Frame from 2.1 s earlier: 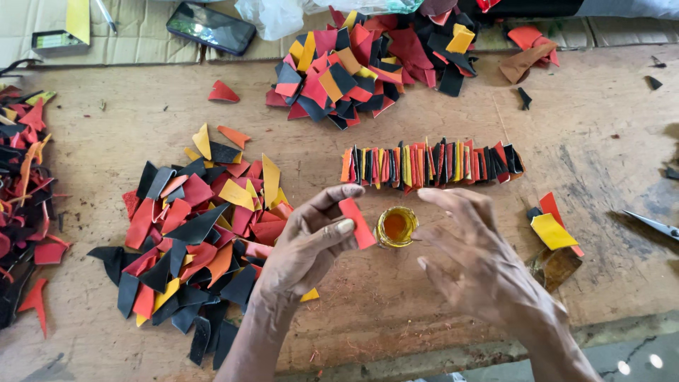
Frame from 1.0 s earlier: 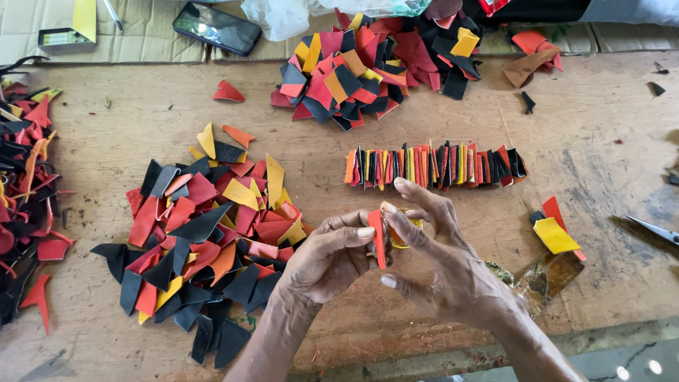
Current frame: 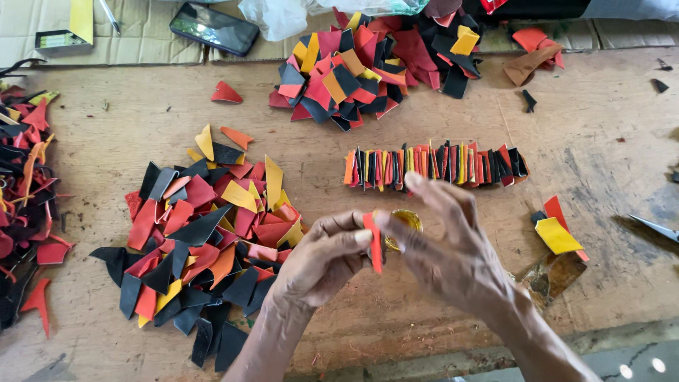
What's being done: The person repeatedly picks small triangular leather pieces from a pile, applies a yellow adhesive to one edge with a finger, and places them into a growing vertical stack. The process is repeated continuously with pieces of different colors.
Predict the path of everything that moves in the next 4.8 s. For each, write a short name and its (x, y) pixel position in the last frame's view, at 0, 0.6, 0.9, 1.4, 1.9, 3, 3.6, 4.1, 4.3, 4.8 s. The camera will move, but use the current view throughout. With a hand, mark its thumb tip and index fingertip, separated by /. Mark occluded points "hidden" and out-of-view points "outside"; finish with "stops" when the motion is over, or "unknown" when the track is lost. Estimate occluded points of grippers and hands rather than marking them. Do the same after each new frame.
red rectangular leather piece: (373, 241) (339, 159) (341, 163) (347, 166) stops
long yellow leather piece: (274, 181) (274, 181) (274, 181) (274, 181) (274, 181) (278, 175) (349, 217) (374, 240) (373, 236) (371, 234)
left hand: (364, 232)/(372, 228) (327, 166)/(333, 154) (332, 170)/(335, 158) (340, 175)/(342, 165) (327, 165)/(330, 145) (286, 187)/(270, 167) (337, 214)/(339, 194) (359, 236)/(367, 209) (359, 243)/(365, 207) (360, 244)/(365, 206)
right hand: (398, 244)/(381, 220) (436, 242)/(439, 203) (435, 240)/(437, 199) (433, 246)/(434, 201) (430, 252)/(433, 202) (416, 262)/(404, 223) (442, 273)/(456, 213) (395, 294)/(388, 223) (400, 293)/(388, 252) (390, 295)/(386, 237)

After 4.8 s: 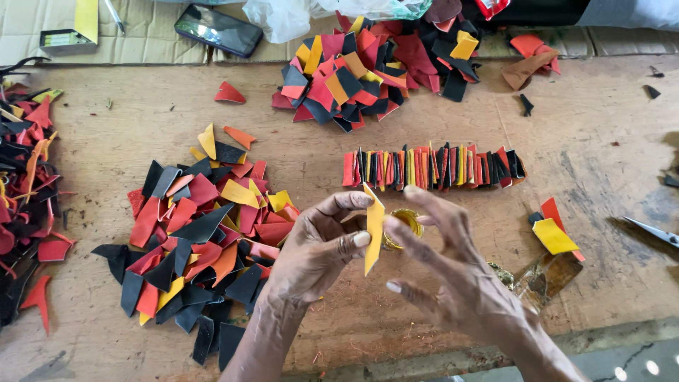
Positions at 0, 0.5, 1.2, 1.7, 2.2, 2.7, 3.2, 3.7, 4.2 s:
long yellow leather piece: (373, 228) (343, 211) (381, 231) (380, 231) (373, 215) (372, 210) (379, 248) (368, 219) (330, 180)
left hand: (362, 238)/(368, 202) (332, 222)/(331, 208) (369, 233)/(367, 209) (369, 232)/(368, 206) (364, 221)/(362, 201) (361, 216)/(358, 197) (373, 247)/(378, 218) (358, 225)/(364, 199) (323, 190)/(329, 177)
right hand: (391, 289)/(388, 231) (423, 256)/(419, 231) (394, 278)/(394, 209) (397, 281)/(390, 240) (418, 251)/(383, 240) (415, 266)/(378, 251) (414, 227)/(398, 202) (402, 276)/(372, 249) (419, 256)/(409, 230)

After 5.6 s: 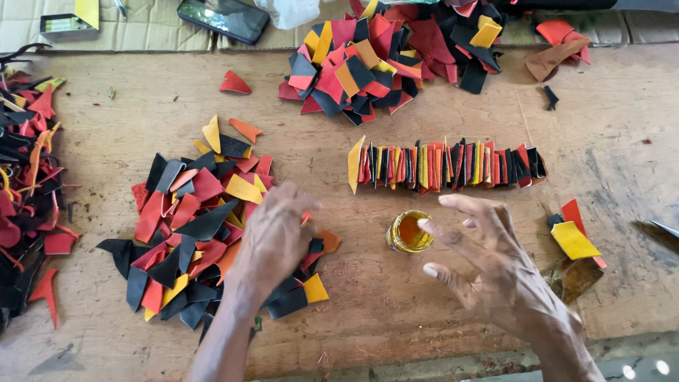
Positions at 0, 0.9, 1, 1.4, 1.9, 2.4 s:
orange leather piece: (329, 241) (342, 209) (349, 213) (378, 221) (386, 231) (380, 223)
left hand: (309, 229)/(317, 206) (334, 216)/(326, 203) (345, 216)/(342, 203) (364, 227)/(370, 203) (372, 232)/(379, 209) (366, 228)/(370, 202)
right hand: (427, 273)/(420, 225) (428, 267)/(419, 229) (429, 273)/(419, 235) (429, 281)/(437, 228) (398, 287)/(398, 218) (393, 300)/(379, 255)

